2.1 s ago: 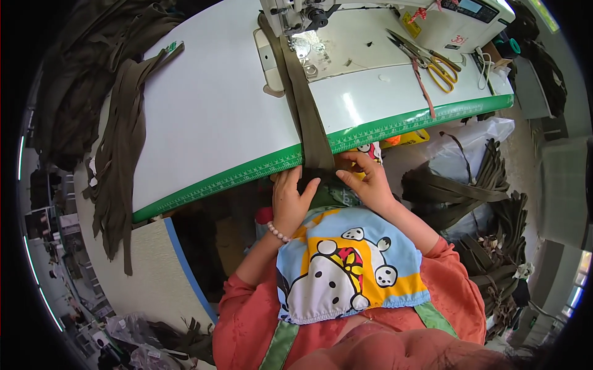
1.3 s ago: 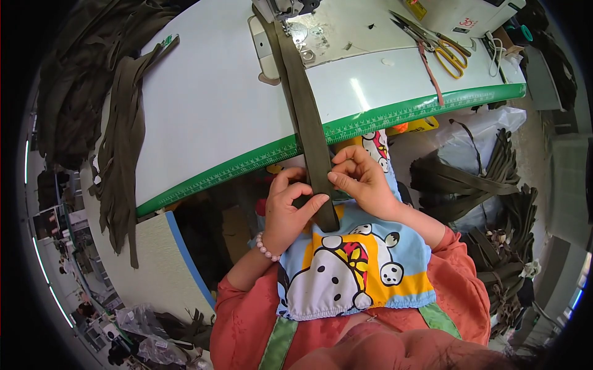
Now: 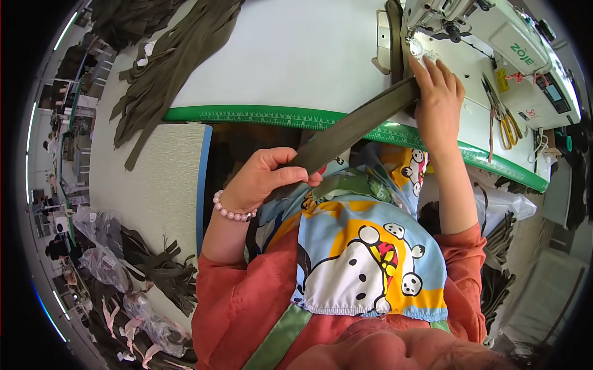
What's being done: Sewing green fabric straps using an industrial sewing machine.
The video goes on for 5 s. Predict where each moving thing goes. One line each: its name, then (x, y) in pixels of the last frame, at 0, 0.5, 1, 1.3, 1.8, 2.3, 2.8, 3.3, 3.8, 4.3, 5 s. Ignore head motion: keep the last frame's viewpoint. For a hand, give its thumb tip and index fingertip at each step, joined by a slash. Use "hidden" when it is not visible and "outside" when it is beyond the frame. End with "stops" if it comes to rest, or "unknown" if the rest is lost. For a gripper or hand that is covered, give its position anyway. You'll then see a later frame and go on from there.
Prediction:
olive green fabric strap: (378, 109) (400, 108) (400, 112) (399, 113) (400, 108) (400, 109) (400, 110) (383, 133) (287, 133) (298, 141) (286, 145)
left hand: (306, 181)/(313, 177) (338, 169)/(344, 167) (344, 169)/(335, 138) (338, 163)/(332, 146) (342, 163)/(341, 149) (338, 162)/(339, 149) (338, 159)/(338, 149) (208, 173)/(192, 175) (108, 290)/(114, 299) (127, 294)/(135, 301) (135, 307)/(149, 304)
right hand: (424, 94)/(408, 60) (345, 185)/(324, 147) (355, 170)/(344, 143) (347, 173)/(343, 152) (355, 164)/(363, 154) (348, 167)/(356, 162) (346, 167)/(354, 163) (338, 194)/(342, 183) (364, 152)/(369, 142) (344, 123)/(347, 112) (338, 114)/(338, 100)

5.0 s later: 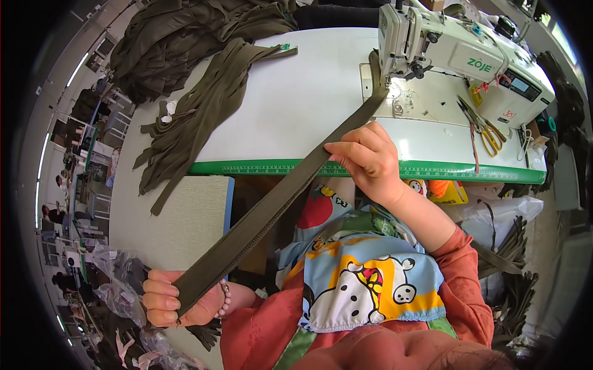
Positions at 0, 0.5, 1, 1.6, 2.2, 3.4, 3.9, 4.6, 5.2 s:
olive green fabric strap: (298, 180) (380, 179) (381, 175) (382, 175) (382, 173) (377, 162) (382, 165) (382, 163) (382, 153)
left hand: (169, 310)/(181, 312) (233, 294)/(240, 275) (384, 151)/(381, 123) (382, 161)/(380, 128) (379, 165)/(379, 130) (376, 129)/(380, 106) (383, 146)/(382, 117) (383, 144)/(384, 115) (382, 126)/(380, 98)
right hand: (335, 158)/(332, 147) (382, 212)/(375, 205) (389, 222)/(381, 211) (385, 227)/(384, 214) (390, 223)/(388, 214) unknown

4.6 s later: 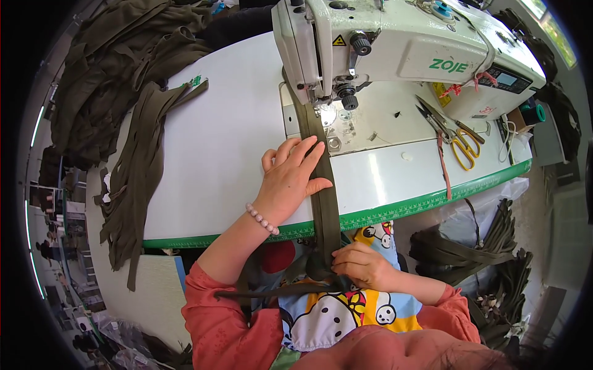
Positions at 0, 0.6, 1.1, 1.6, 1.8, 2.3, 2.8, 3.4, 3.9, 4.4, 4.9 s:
olive green fabric strap: (326, 211) (323, 201) (324, 209) (323, 196) (323, 195) (321, 195) (318, 179) (320, 168) (316, 169) (313, 164) (309, 165)
left hand: (325, 184)/(320, 147) (320, 162)/(311, 126) (320, 200)/(312, 162) (327, 208)/(319, 168) (327, 208)/(319, 168) (319, 181)/(316, 144) (316, 164)/(314, 133) (317, 178)/(318, 151) unknown
right hand: (344, 271)/(335, 270) (342, 251)/(334, 247) (342, 250)/(333, 246) (342, 248)/(334, 245) (343, 247)/(334, 244) (337, 222)/(332, 220) (335, 200)/(329, 193) (335, 200)/(329, 194) (333, 181)/(325, 175) (331, 170)/(324, 159) (322, 221)/(302, 208)

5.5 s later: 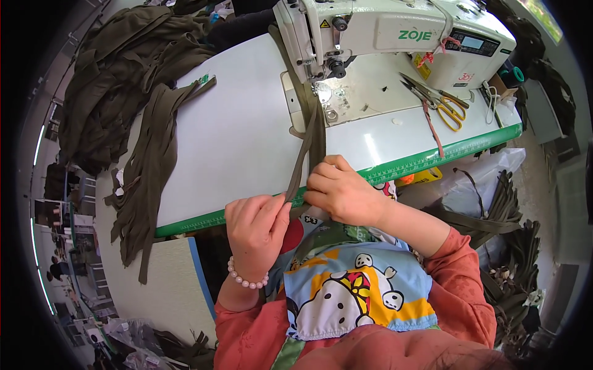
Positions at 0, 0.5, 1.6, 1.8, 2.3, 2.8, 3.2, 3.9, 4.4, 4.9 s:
olive green fabric strap: (315, 134) (321, 161) (315, 170) (315, 170) (316, 172) (323, 169) (324, 168) (326, 169) (323, 161) (327, 171)
left hand: (283, 206)/(281, 199) (322, 228)/(327, 218) (317, 234)/(322, 229) (316, 234)/(320, 229) (317, 238)/(322, 230) (316, 150)/(312, 125) (318, 156)/(311, 124) (317, 154)/(310, 122) (313, 140)/(308, 112) (319, 161)/(319, 138)
right hand: (325, 204)/(313, 199) (342, 227)/(336, 218) (337, 222)/(332, 215) (336, 224)/(331, 217) (337, 226)/(328, 216) (345, 229)/(334, 215) (347, 232)/(337, 217) stops

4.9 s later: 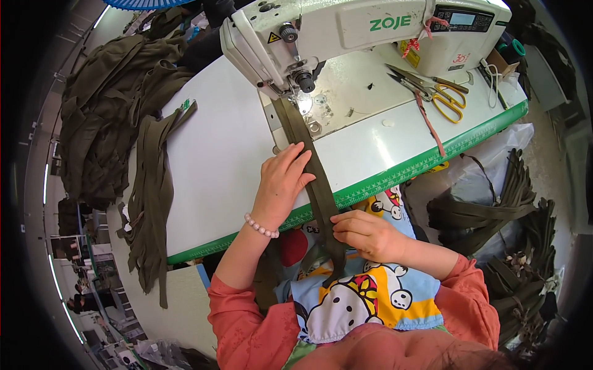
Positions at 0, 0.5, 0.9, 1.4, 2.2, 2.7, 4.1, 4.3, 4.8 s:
olive green fabric strap: (320, 188) (322, 189) (317, 176) (319, 173) (312, 162) (314, 163) (308, 150) (309, 163) (306, 158)
left hand: (311, 177)/(307, 154) (315, 180)/(308, 154) (327, 198)/(309, 157) unknown
right hand: (352, 246)/(339, 236) (355, 240)/(342, 233) (352, 243)/(337, 235) (354, 233)/(338, 229) (344, 210)/(329, 200) (346, 211)/(330, 200) (337, 191)/(321, 180) (332, 182)/(317, 172) (341, 211)/(338, 206)

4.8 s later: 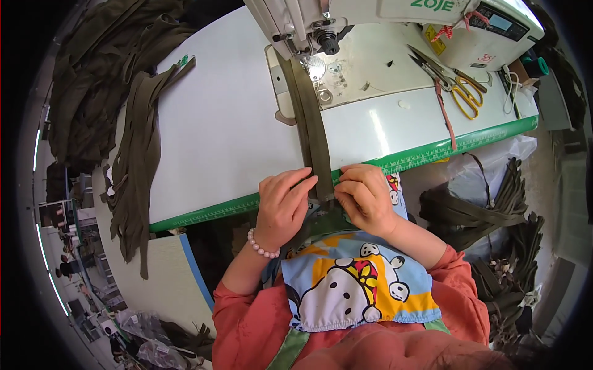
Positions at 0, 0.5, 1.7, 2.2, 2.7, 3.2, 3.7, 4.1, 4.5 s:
left hand: (305, 192)/(313, 176) (316, 200)/(323, 192) (306, 200)/(318, 190) (314, 199)/(319, 189) (310, 149)/(306, 118) (310, 153)/(305, 117) (319, 158)/(308, 121) unknown
right hand: (342, 192)/(340, 186) (340, 197)/(342, 196) (337, 197)/(338, 194) (340, 200)/(332, 191) (338, 205)/(329, 197) (341, 206)/(332, 197) (344, 206)/(331, 197) (347, 206)/(333, 197) (342, 190)/(332, 185)

